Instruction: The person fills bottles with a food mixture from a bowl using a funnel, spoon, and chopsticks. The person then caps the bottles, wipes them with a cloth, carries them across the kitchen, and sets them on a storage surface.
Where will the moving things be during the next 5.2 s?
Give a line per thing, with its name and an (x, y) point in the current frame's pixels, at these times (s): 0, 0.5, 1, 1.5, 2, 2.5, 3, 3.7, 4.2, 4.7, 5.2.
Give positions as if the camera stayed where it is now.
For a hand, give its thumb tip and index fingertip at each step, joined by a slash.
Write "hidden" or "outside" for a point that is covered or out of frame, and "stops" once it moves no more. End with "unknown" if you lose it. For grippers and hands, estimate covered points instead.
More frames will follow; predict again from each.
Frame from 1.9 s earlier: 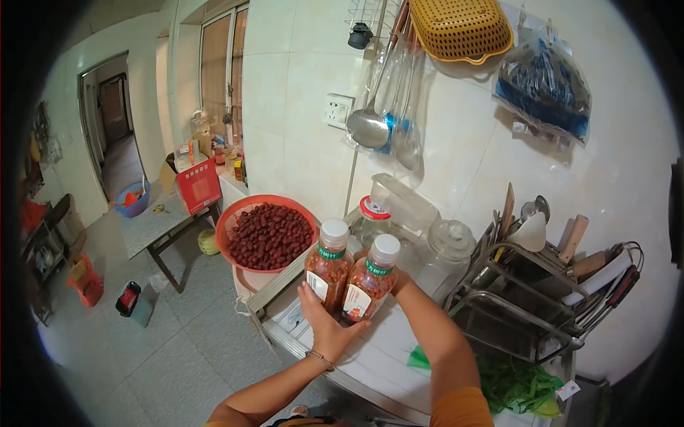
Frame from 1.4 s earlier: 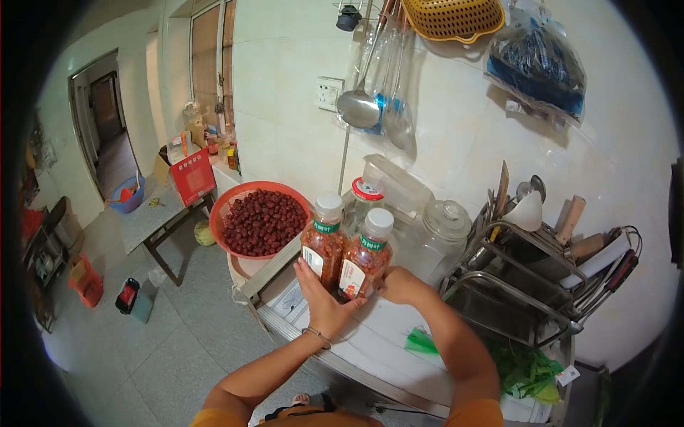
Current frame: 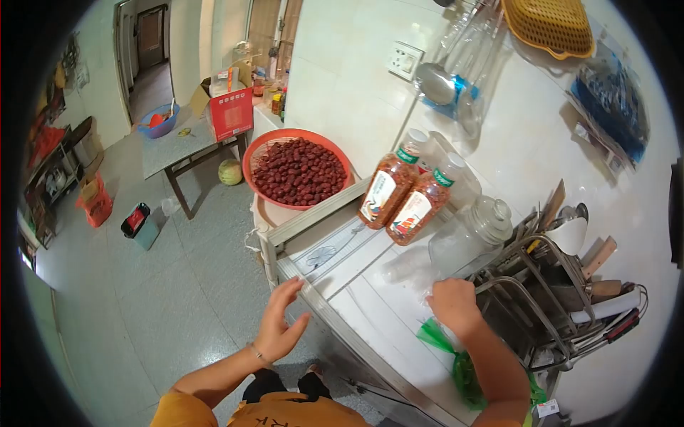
crumpled clear plastic bag: (411, 280) (389, 276) hidden hidden hidden hidden hidden hidden hidden hidden hidden
left hand: (305, 317)/(299, 283) (168, 331)/(162, 311) (145, 320)/(142, 303) (113, 306)/(108, 296) (95, 306)/(92, 302) (69, 252)/(70, 246) (70, 236)/(72, 235) (81, 185)/(82, 185) (107, 146)/(109, 147) (122, 126)/(123, 127) (159, 102)/(162, 103)
right hand: (431, 303)/(439, 300) (377, 324)/(388, 301) (226, 301)/(227, 281) (157, 254)/(160, 246) (109, 240)/(110, 239) (100, 233)/(103, 232) (98, 194)/(101, 195) (100, 156)/(104, 157) (125, 122)/(129, 122) (144, 106)/(146, 107) (198, 86)/(202, 85)

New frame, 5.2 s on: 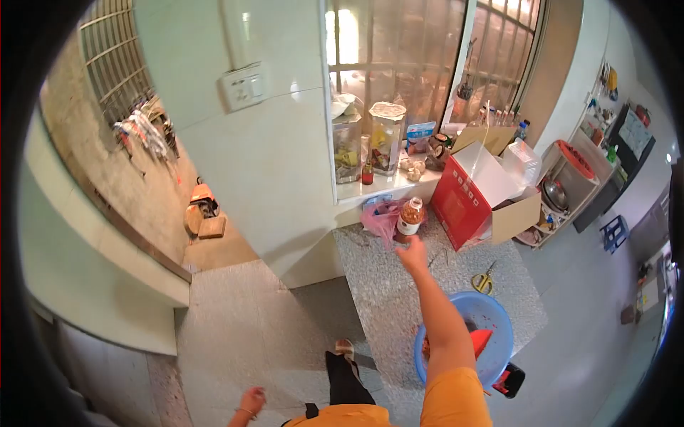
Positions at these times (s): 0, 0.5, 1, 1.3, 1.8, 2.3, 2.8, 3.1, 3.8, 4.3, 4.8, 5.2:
wide chili bottle with white label: (409, 219) (407, 222) (400, 275) (399, 394) outside outside hidden hidden hidden hidden hidden hidden
left hand: (263, 399)/(261, 392) (261, 369)/(262, 362) (334, 307)/(344, 318) (383, 352)/(394, 381) outside outside unknown
right hand: (397, 250)/(409, 237) (408, 213)/(415, 206) (415, 273)/(431, 262) (411, 425)/(433, 415) unknown

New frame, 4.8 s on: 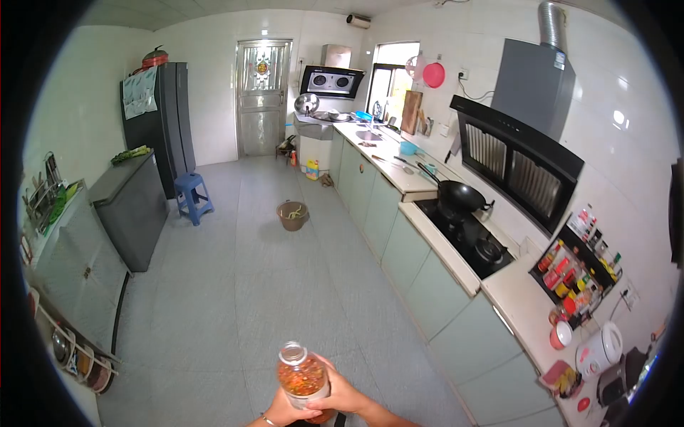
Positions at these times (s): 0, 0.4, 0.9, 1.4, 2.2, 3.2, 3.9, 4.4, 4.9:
wide chili bottle with white label: (302, 379) (297, 248) (305, 173) (296, 144) (297, 126) (290, 116) (285, 115) (278, 130) (262, 139)
white bottle cap: hidden hidden hidden hidden hidden hidden (292, 106) (265, 126) (237, 150)
left hand: (320, 408)/(308, 372) (309, 264)/(303, 247) (315, 180)/(303, 173) (305, 148)/(295, 146) (304, 128)/(296, 128) (296, 117)/(289, 118) (291, 113)/(283, 117) (282, 129)/(276, 132) (263, 138)/(260, 140)
right hand: (307, 402)/(310, 353) (342, 265)/(345, 264) (361, 231)/(363, 231) (333, 178)/(333, 180) (340, 145)/(341, 147) (348, 132)/(347, 130) (294, 105)/(293, 106) (267, 148)/(267, 150) (239, 150)/(236, 152)

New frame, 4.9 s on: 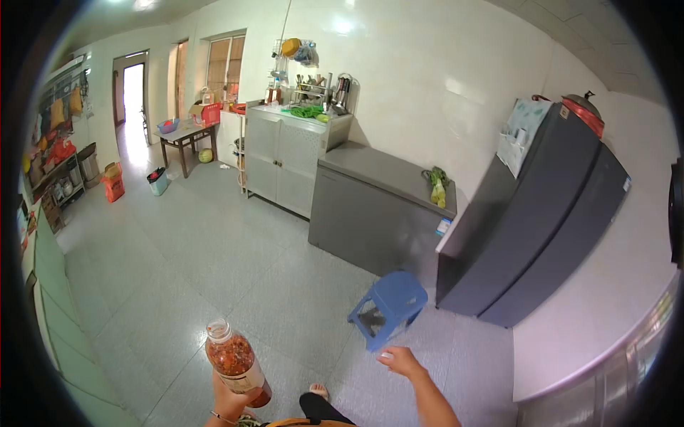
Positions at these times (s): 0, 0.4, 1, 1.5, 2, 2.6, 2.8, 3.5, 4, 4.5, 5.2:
wide chili bottle with white label: (236, 365) (268, 251) (272, 185) (279, 158) (277, 136) (262, 119) (255, 118) (254, 114) (252, 105) (247, 102) (249, 100)
white bottle cap: (386, 355) (307, 198) (274, 144) (286, 119) (280, 111) (266, 94) (259, 95) (258, 93) (255, 91) (248, 100) (249, 99)
left hand: (262, 390)/(239, 358) (287, 272)/(262, 252) (278, 192)/(268, 187) (271, 157)/(284, 164) (285, 139)/(273, 138) (256, 118)/(264, 121) (254, 118)/(257, 119) (252, 114)/(256, 115) (254, 107)/(250, 104) (249, 103)/(246, 103) (251, 100)/(248, 101)
right hand: (379, 359)/(382, 354) (304, 199)/(297, 202) (276, 138)/(266, 146) (290, 118)/(282, 119) (278, 110)/(276, 113) (269, 95)/(258, 97) (260, 96)/(255, 98) (258, 94)/(255, 95) (253, 91)/(252, 92) (276, 91)/(276, 89) (287, 87)/(288, 86)

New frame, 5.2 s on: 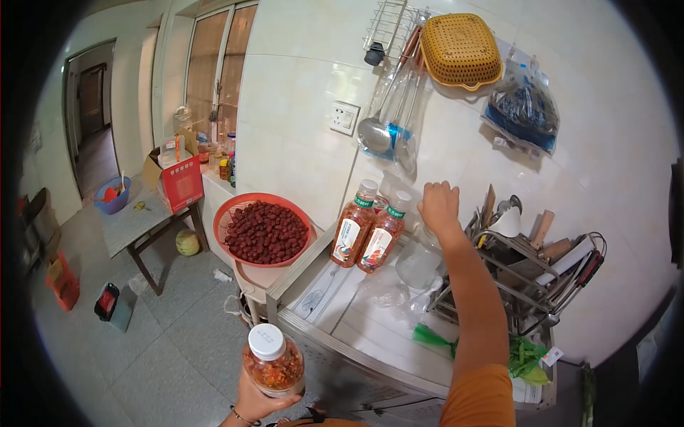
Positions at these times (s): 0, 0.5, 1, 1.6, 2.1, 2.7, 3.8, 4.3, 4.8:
wide chili bottle with white label: (274, 365) (288, 349) (289, 322) (335, 341) (400, 306) (374, 298) (453, 187) (430, 185) (417, 200)
white bottle cap: (266, 341) (279, 320) (276, 288) (360, 324) (443, 243) (433, 254) (495, 128) (449, 148) (427, 171)
clear rectangular plastic container: (411, 201) (438, 209) (377, 323) (357, 308) stops
left hand: (303, 401)/(262, 343) (318, 386)/(288, 337) (320, 361)/(296, 316) (344, 374)/(320, 321) (365, 371)/(346, 313) (314, 303)/(357, 305) (324, 376)/(329, 358) (263, 386)/(263, 373) (262, 387)/(261, 373)
right hand: (424, 204)/(428, 196) (464, 213)/(468, 206) (395, 366)/(387, 362) (355, 347)/(364, 302) (418, 255)/(429, 250) (407, 258)/(412, 249) (472, 129)/(484, 129) (439, 147)/(450, 145) (419, 170)/(429, 168)

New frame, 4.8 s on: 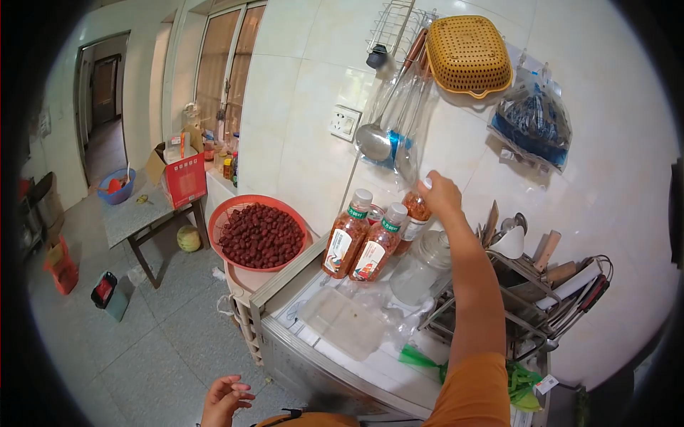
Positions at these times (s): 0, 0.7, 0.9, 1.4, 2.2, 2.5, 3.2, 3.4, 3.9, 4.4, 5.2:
wide chili bottle with white label: (416, 213) (416, 219) (415, 218) (415, 215) (418, 218) (411, 228) (406, 233) (406, 233) (406, 233) (406, 233) hidden
white bottle cap: (427, 183) hidden hidden hidden hidden hidden (417, 207) (417, 207) (417, 207) (417, 207) hidden
empty glass jar with lid: (421, 268) (421, 268) (421, 268) (421, 268) (421, 268) (421, 268) (421, 275) (419, 275) (413, 277) stops
right hand: (419, 182)/(430, 180) (424, 181)/(435, 183) (423, 181)/(434, 184) (420, 185)/(427, 184) (428, 181)/(435, 188) (421, 198)/(428, 204) (427, 261)/(424, 234) (432, 261)/(425, 245) (422, 273)/(412, 252) (413, 259)/(410, 236) (389, 220)/(403, 210)

